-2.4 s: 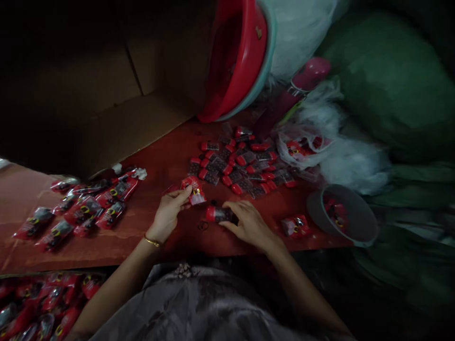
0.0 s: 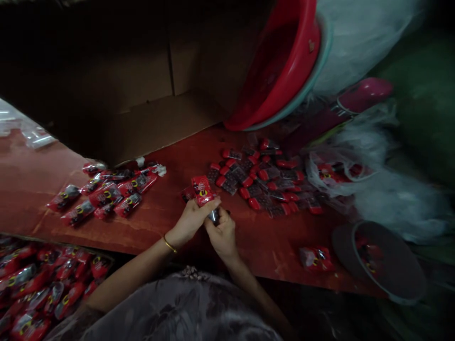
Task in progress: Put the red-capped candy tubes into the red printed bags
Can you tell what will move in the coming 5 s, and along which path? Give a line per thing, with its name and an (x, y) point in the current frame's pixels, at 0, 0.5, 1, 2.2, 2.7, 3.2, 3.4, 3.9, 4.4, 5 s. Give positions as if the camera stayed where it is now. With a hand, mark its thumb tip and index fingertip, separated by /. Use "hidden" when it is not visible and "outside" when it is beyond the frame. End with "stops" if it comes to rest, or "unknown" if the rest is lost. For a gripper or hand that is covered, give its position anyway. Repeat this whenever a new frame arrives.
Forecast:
red printed bag: (203, 191) (196, 184) (202, 184) (102, 185) (74, 180) stops
red printed bag: hidden hidden hidden (207, 198) (209, 200) (211, 197) (218, 190) (211, 198) (211, 194) (214, 200)
red-capped candy tube: hidden hidden hidden hidden hidden (248, 205) (248, 205) (248, 205) (240, 206) (233, 228)
left hand: (221, 200)/(220, 204) (211, 197)/(211, 199) (220, 198)/(221, 199) (89, 183)/(110, 180) (211, 199)/(209, 187) (206, 199)/(214, 192) (210, 199)/(214, 182) (213, 201)/(210, 201) (213, 191)/(206, 196) (218, 200)/(215, 207)
right hand: (205, 214)/(206, 209) (199, 206)/(202, 200) (209, 209)/(203, 210) (231, 197)/(229, 194) (236, 208)/(245, 198) (224, 207)/(227, 197) (219, 199)/(215, 204) (218, 207)/(213, 216) (242, 209)/(247, 204) (234, 227)/(231, 221)

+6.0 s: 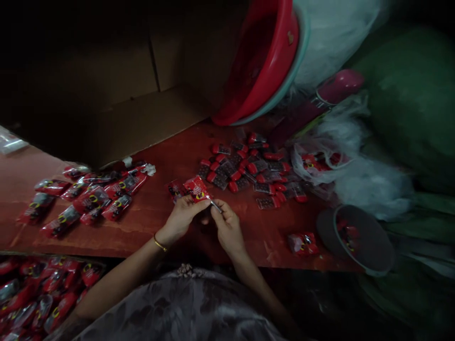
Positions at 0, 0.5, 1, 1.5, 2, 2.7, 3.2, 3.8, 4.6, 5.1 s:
red printed bag: (198, 190) (194, 192) (127, 188) (46, 182) stops
red printed bag: hidden (174, 192) (174, 192) (199, 192) (208, 192) (209, 182) (219, 186) (217, 186) (213, 193) (210, 193)
right hand: (212, 206)/(209, 205) (205, 208)/(203, 209) (212, 201)/(214, 204) (223, 204)/(225, 193) (209, 198)/(210, 193) (216, 189)/(211, 197) (226, 189)/(222, 203) (227, 189)/(224, 203) (236, 193)/(252, 192) (239, 202)/(243, 195)

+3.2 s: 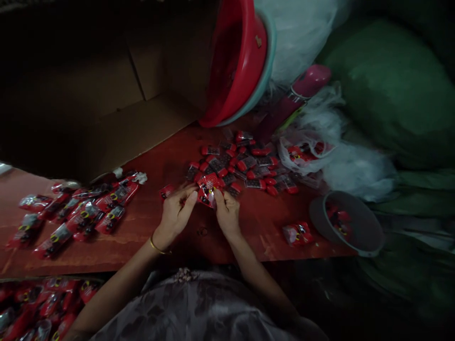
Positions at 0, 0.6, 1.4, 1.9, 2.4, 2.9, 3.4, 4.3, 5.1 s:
red printed bag: (209, 188) (207, 188) (203, 195) (200, 195) (198, 201) (194, 199) (199, 203) (199, 194) (188, 189)
red-capped candy tube: hidden hidden (231, 189) (233, 197) (223, 218) (219, 219) (216, 220) (213, 207) (204, 208)
left hand: (196, 193)/(200, 189) (194, 192)/(192, 180) (203, 186)/(200, 190) (199, 189)/(198, 195) (201, 192)/(201, 199) (195, 189)/(196, 202) (196, 189)/(199, 199) (209, 203)/(208, 206) (202, 196)/(208, 199)
right hand: (216, 190)/(214, 204) (217, 190)/(217, 204) (228, 192)/(244, 190) (232, 201)/(235, 193) (219, 222)/(217, 209) (216, 222)/(212, 211) (213, 223)/(210, 213) (208, 211)/(209, 205) (204, 215)/(204, 220)

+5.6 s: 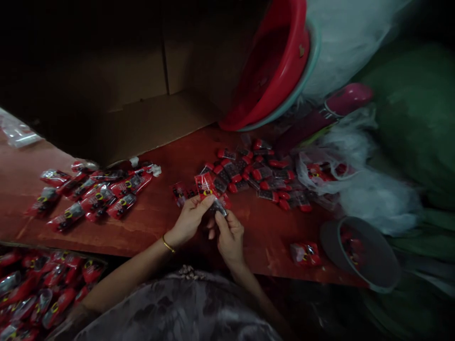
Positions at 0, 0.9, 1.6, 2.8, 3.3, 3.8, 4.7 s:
red printed bag: (207, 189) (97, 188) hidden hidden hidden hidden hidden
red printed bag: hidden (218, 204) (224, 202) (202, 187) (207, 192) (211, 198) (203, 187)
red-capped candy tube: hidden hidden hidden (234, 167) (232, 208) (222, 216) (218, 202)
left hand: (215, 199)/(218, 211) (97, 186)/(121, 182) (224, 197)/(223, 201) (200, 180)/(199, 185) (209, 187)/(206, 193) (214, 195)/(209, 201) (215, 197)/(209, 194)
right hand: (217, 212)/(212, 221) (226, 207)/(230, 201) (231, 204)/(232, 198) (240, 174)/(225, 169) (229, 212)/(228, 201) (223, 221)/(224, 201) (215, 207)/(218, 192)

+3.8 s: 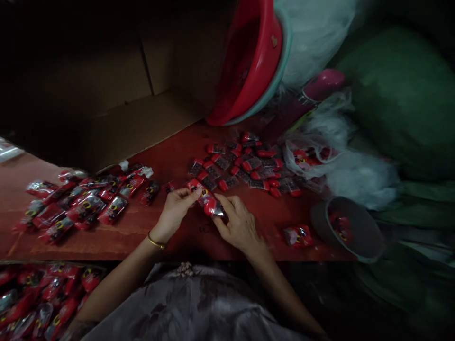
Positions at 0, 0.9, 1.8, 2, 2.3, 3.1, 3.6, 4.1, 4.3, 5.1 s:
red printed bag: (201, 193) (193, 184) (195, 186) (187, 185) (190, 186) (190, 187) (191, 191) (98, 192) hidden hidden
red-capped candy tube: (215, 209) (209, 196) (202, 200) (201, 199) (199, 197) (200, 204) (198, 204) hidden hidden hidden
left hand: (203, 189)/(200, 197) (204, 191)/(200, 190) (208, 196)/(209, 196) unknown
right hand: (216, 214)/(215, 195) (207, 202)/(209, 187) (202, 206)/(201, 205) (201, 207)/(200, 207) (202, 206)/(200, 209) (200, 211)/(201, 220) (197, 209)/(200, 215) (216, 191)/(219, 185) (221, 191)/(224, 185) (222, 190)/(224, 182)

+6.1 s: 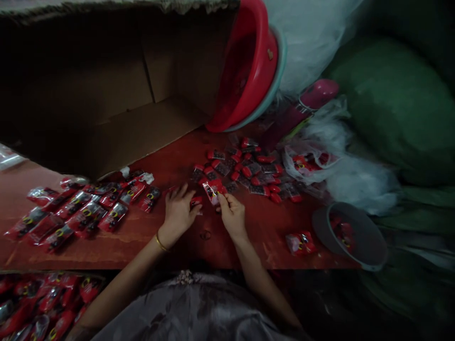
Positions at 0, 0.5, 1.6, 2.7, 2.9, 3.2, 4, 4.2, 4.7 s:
red printed bag: (211, 192) (205, 194) (199, 196) (200, 193) (200, 196) (188, 195) hidden hidden hidden
red-capped candy tube: hidden (228, 188) (225, 214) (213, 209) (209, 208) (199, 207) hidden hidden hidden
red printed bag: (196, 202) (200, 220) (200, 220) (200, 220) (200, 220) (200, 220) (200, 220) (201, 217) (211, 205)
left hand: (199, 203)/(196, 194) (209, 196)/(207, 196) (202, 191)/(198, 197) (211, 203)/(209, 208) (214, 203)/(212, 210) (202, 195)/(203, 205) (187, 204)/(185, 196) (205, 215)/(207, 207) (207, 200)/(205, 193)
right hand: (219, 195)/(216, 203) (213, 199)/(209, 205) (234, 212)/(227, 209) (221, 207)/(215, 207) (216, 205)/(211, 206) (208, 209)/(206, 207) (223, 199)/(223, 189) (225, 206)/(225, 197) (213, 207)/(214, 218)

